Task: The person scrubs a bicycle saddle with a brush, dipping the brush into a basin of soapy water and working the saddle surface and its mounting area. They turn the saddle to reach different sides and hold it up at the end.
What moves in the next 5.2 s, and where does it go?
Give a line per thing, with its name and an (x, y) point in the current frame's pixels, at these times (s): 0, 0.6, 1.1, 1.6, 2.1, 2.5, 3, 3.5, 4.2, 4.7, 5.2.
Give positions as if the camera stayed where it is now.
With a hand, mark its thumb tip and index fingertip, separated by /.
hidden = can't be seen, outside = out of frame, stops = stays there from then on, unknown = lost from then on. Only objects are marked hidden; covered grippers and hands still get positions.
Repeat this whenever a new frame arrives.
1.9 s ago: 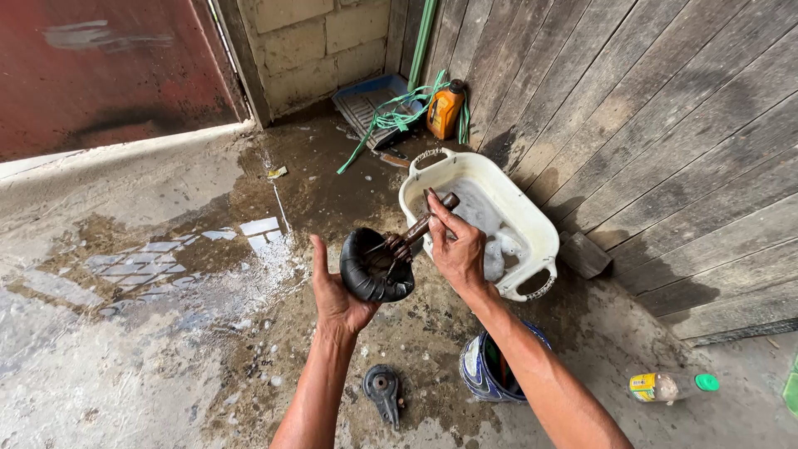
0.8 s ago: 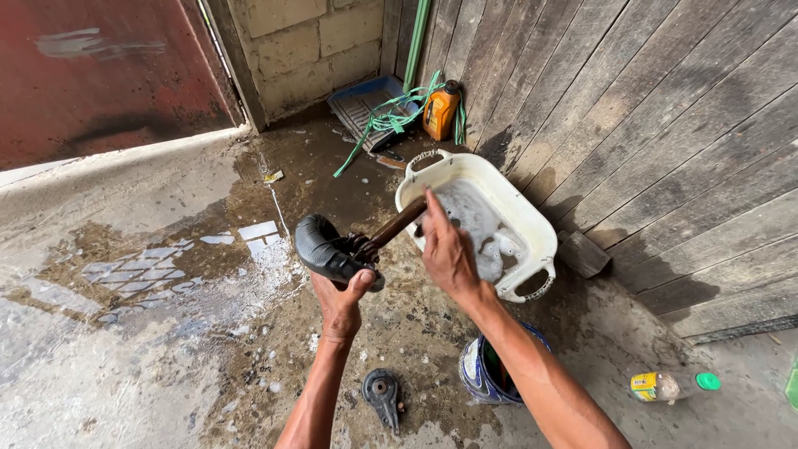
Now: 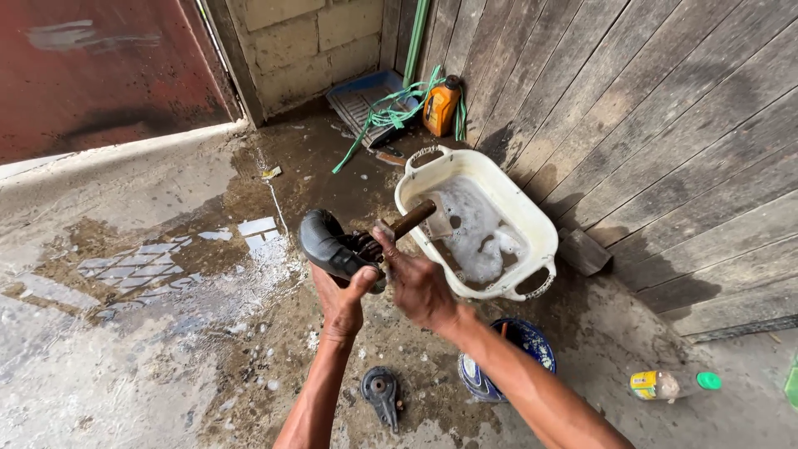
black bicycle saddle with seat post: (343, 247) (355, 262) (356, 272) (352, 265) (349, 263) (338, 260) (356, 270) (352, 259) (347, 250) (344, 254) (361, 283)
left hand: (368, 269)/(332, 236) (333, 249)/(344, 243) (319, 247)/(337, 243) (308, 243)/(342, 236) (310, 237)/(333, 233) (297, 236)/(327, 235) (318, 239)/(330, 235) (346, 254)/(342, 245) (391, 279)/(347, 235) (359, 265)/(335, 242) (325, 256)/(344, 264)
right hand: (412, 250)/(403, 221) (413, 245)/(402, 213) (403, 252)/(389, 225) (421, 259)/(413, 244) (390, 251)/(379, 231) (385, 279)/(372, 258) (412, 249)/(393, 226) (413, 254)/(393, 218) (420, 240)/(409, 209) (420, 243)/(408, 217) (411, 266)/(399, 231)

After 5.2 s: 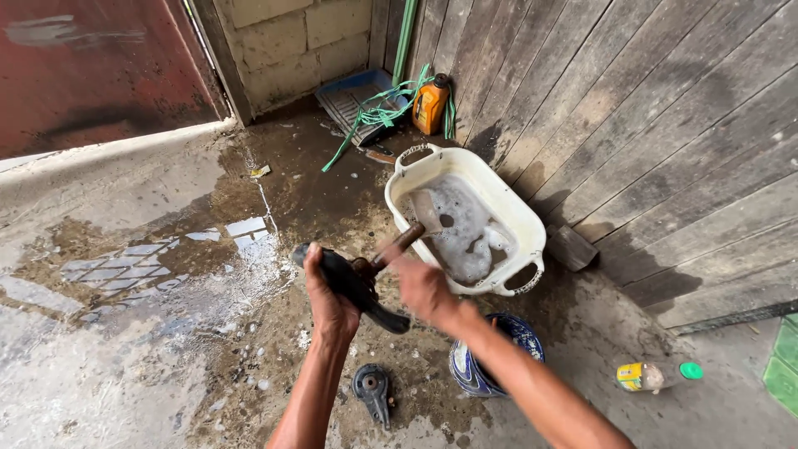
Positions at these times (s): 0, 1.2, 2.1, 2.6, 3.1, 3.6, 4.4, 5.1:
clear plastic cup: hidden (497, 245) (491, 250) (436, 239) (413, 240) (456, 212) (465, 243) (465, 243)
left hand: (314, 255)/(334, 262) (325, 261)/(339, 270) (329, 272)/(338, 279) (328, 259)/(340, 268) (330, 251)/(344, 266) (324, 253)/(342, 264) (284, 257)/(342, 269) (358, 257)/(359, 266)
right hand: (401, 264)/(388, 229) (458, 251)/(453, 248) (471, 278)/(474, 258) (448, 263)/(448, 260) (423, 265)/(413, 249) (470, 243)/(463, 231) (374, 359)/(386, 361) (455, 267)/(458, 263)

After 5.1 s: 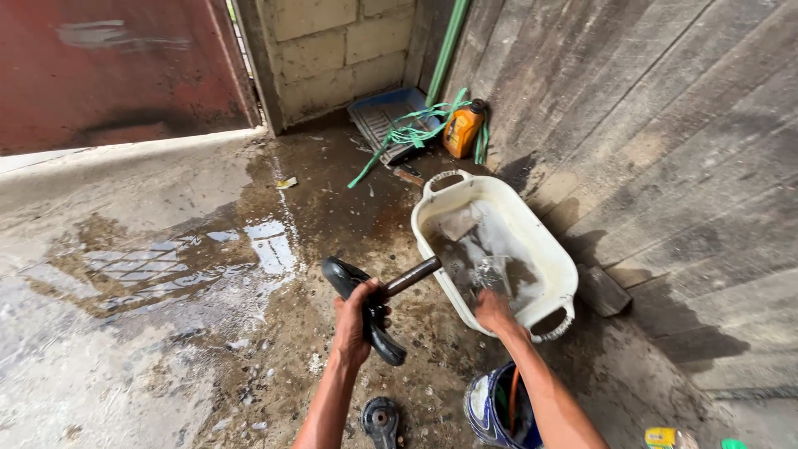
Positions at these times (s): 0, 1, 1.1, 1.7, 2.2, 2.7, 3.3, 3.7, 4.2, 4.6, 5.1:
black bicycle saddle with seat post: (369, 306) (381, 312) (378, 319) (368, 348) (355, 349) (369, 347) (386, 315) (346, 290) (350, 290) (339, 287) (337, 288)
small red-handled brush: hidden (454, 268) (445, 276) (376, 338) (372, 342) (393, 348) (415, 309) hidden hidden hidden hidden
left hand: (376, 280)/(376, 288) (358, 290)/(389, 301) (359, 299)/(382, 311) (355, 316)/(366, 329) (334, 333)/(337, 356) (370, 333)/(359, 339) (400, 290)/(406, 288) (363, 275)/(340, 275) (395, 300)/(309, 269) (380, 298)/(326, 280) (368, 289)/(340, 278)
right hand: (473, 295)/(476, 291) (465, 271)/(460, 265) (453, 281)/(447, 269) (379, 345)/(379, 334) (372, 353)/(373, 344) (381, 360)/(389, 344) (426, 300)/(428, 293) (437, 286)/(444, 264) (442, 285)/(419, 263) (401, 303)/(391, 271) (412, 294)/(405, 260)

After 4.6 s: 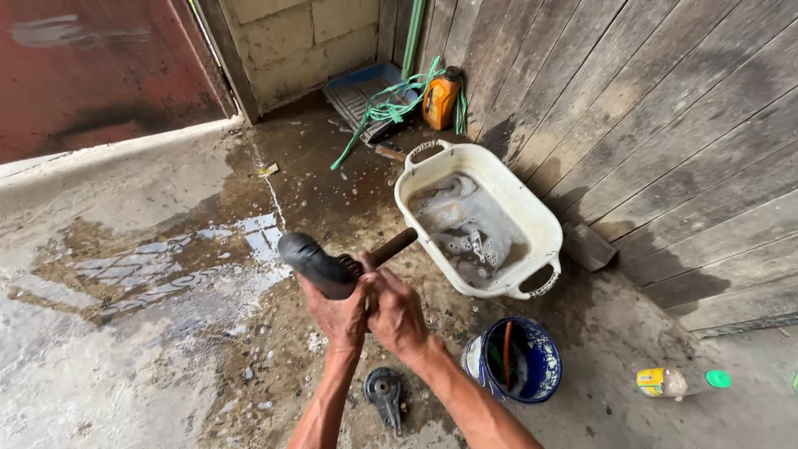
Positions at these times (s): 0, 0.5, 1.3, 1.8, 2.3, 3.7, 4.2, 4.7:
left hand: (372, 273)/(318, 262) (359, 266)/(332, 259) (366, 260)/(330, 250) (382, 273)/(322, 251) (373, 268)/(324, 254) (387, 279)/(314, 247) (394, 290)/(337, 248) (390, 299)/(322, 243)
right hand: (392, 276)/(381, 247) (404, 267)/(394, 234) (401, 270)/(388, 240) (412, 260)/(403, 232) (400, 272)/(387, 242) (410, 264)/(399, 238) (397, 271)/(388, 244) (411, 260)/(401, 238)

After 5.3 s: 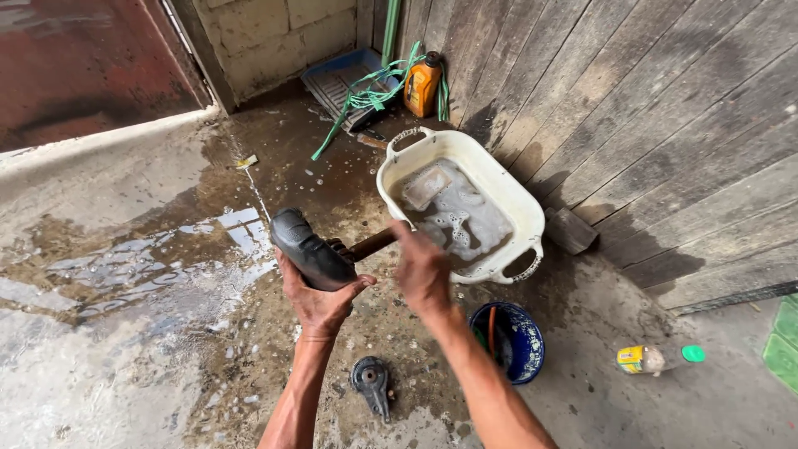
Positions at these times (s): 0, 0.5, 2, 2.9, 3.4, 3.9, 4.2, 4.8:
black bicycle saddle with seat post: (317, 254) (326, 256) (339, 263) (345, 272) (350, 273) (345, 274) (340, 276) (338, 258)
left hand: (372, 280)/(302, 238) (373, 277)/(317, 241) (327, 229)/(348, 250) (329, 228)/(361, 250) (333, 233)/(358, 257) (328, 234)/(352, 254) (322, 238)/(346, 263) (346, 236)/(350, 252)
right hand: (394, 250)/(384, 223) (398, 270)/(374, 232) (405, 246)/(396, 219) (394, 255)/(365, 240) (400, 252)/(380, 229) (373, 282)/(355, 266) (403, 250)/(386, 245) (397, 259)/(383, 234)

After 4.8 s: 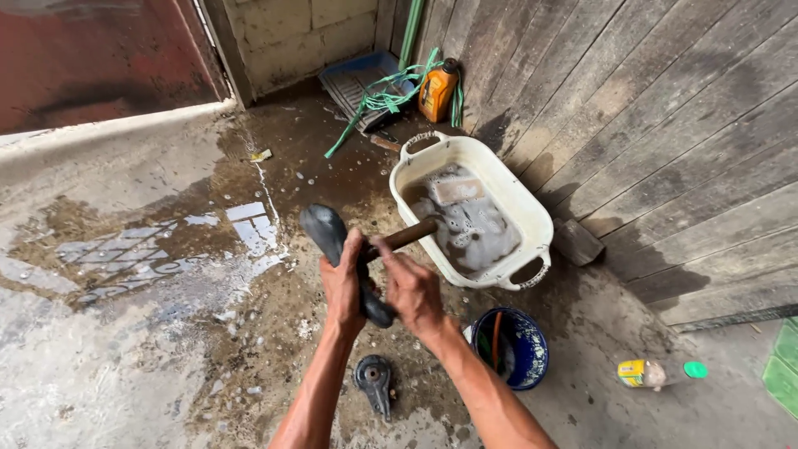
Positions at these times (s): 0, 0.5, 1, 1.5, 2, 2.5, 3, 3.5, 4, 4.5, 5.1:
black bicycle saddle with seat post: (347, 256) (330, 238) (343, 242) (354, 245) (342, 243) (342, 246) (339, 244) (336, 241) (340, 243) (335, 246) (340, 252)
left hand: (356, 234)/(358, 250) (358, 229)/(313, 228) (394, 265)/(310, 221) (396, 279)/(316, 220) (385, 276)/(309, 224) (385, 265)/(311, 229) (384, 264)/(312, 225) (375, 255)/(311, 229) (376, 251)/(318, 230) (361, 248)/(327, 241) (352, 237)/(339, 244)
right hand: (403, 260)/(391, 234) (429, 253)/(423, 236) (416, 247)/(403, 219) (404, 250)/(399, 221) (405, 242)/(403, 220) (416, 259)/(398, 227) (408, 249)/(400, 226) (412, 248)/(442, 219) (406, 259)/(403, 227) (409, 257)/(405, 224) (407, 261)/(396, 235)

